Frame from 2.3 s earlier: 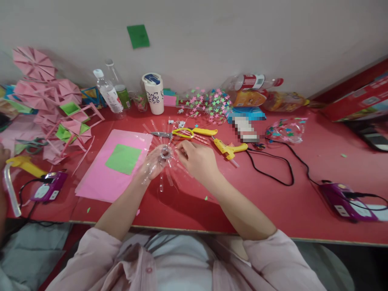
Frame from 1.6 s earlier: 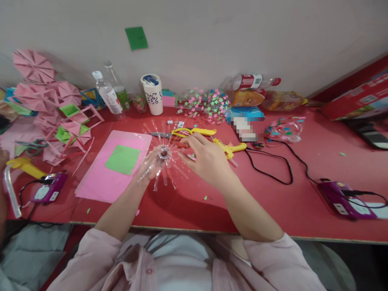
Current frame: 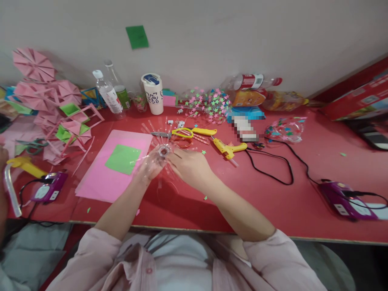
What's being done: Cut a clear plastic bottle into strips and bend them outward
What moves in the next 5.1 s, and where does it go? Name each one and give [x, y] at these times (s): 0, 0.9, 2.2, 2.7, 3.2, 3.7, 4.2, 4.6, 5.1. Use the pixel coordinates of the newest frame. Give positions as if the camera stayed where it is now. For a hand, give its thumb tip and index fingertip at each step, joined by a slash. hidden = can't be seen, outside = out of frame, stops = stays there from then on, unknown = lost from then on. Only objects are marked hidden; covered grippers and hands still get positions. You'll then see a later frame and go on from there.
right hand: [172, 159]/[169, 161] [174, 156]/[172, 157] [172, 154]/[165, 154] [172, 154]/[165, 152] [173, 156]/[171, 158] [169, 151]/[171, 157] [170, 151]/[171, 157] [168, 154]/[170, 156] [173, 153]/[175, 157]

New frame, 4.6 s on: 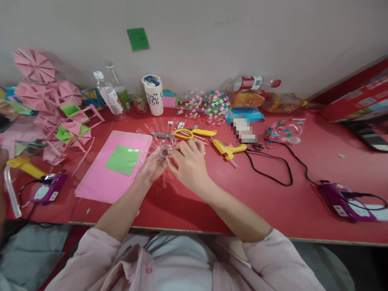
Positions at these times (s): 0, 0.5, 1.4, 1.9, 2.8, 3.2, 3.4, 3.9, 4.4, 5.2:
right hand: [168, 155]/[170, 157] [174, 154]/[175, 158] [169, 159]/[170, 154] [169, 159]/[171, 157] [176, 156]/[175, 158] [171, 159]/[172, 157] [171, 160]/[173, 154] [170, 158]/[172, 153] [170, 159]/[173, 157] [186, 155]/[184, 156]

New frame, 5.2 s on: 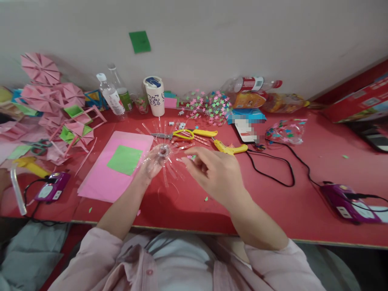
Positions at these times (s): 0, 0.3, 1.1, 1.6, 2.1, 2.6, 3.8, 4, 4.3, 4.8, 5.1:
clear plastic bottle top cut into strips: [163, 152] [164, 154] [165, 153] [165, 152] [166, 148] [164, 152] [171, 136] [171, 143] [172, 146] stops
left hand: [163, 146]/[164, 145] [164, 147]/[165, 146] [165, 149]/[165, 148] [165, 147]/[166, 145] [165, 147]/[166, 142] [164, 153]/[163, 147] [171, 138]/[168, 132] [171, 144]/[169, 139] [172, 147]/[170, 142] stops
right hand: [186, 155]/[185, 156] [195, 144]/[193, 147] [189, 147]/[183, 148] [195, 144]/[192, 144] [185, 167]/[186, 158] [187, 156]/[185, 153] [195, 137]/[191, 138] [194, 139]/[192, 143] [194, 137]/[190, 137] [186, 145]/[181, 140] [185, 145]/[183, 148]

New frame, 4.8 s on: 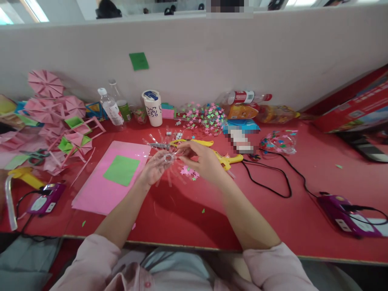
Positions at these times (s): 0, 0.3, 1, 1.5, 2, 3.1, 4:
right hand: [181, 156]/[176, 152] [180, 156]/[178, 159] [178, 156]/[173, 150] [177, 156]/[171, 158] [176, 158]/[170, 158] [182, 159]/[178, 160] [174, 159]/[168, 157]

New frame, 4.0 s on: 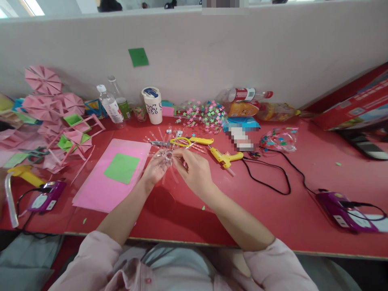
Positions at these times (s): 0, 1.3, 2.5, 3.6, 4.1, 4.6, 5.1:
right hand: [175, 157]/[169, 155] [174, 159]/[167, 161] [193, 150]/[187, 153] [174, 160]/[171, 156] [175, 158]/[171, 157] [173, 159]/[169, 160] [175, 159]/[170, 157]

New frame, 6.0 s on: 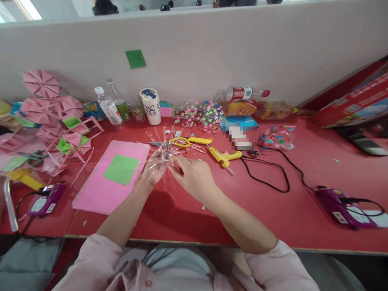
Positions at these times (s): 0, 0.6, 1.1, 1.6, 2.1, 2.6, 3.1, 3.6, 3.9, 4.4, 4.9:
right hand: [171, 164]/[172, 165] [176, 160]/[175, 163] [181, 158]/[180, 159] [173, 156]/[172, 154] [174, 157]/[170, 160] [173, 158]/[169, 162] [175, 156]/[170, 159] [195, 148]/[190, 147] [183, 158]/[181, 164] [181, 155]/[178, 157] [180, 152]/[176, 151]

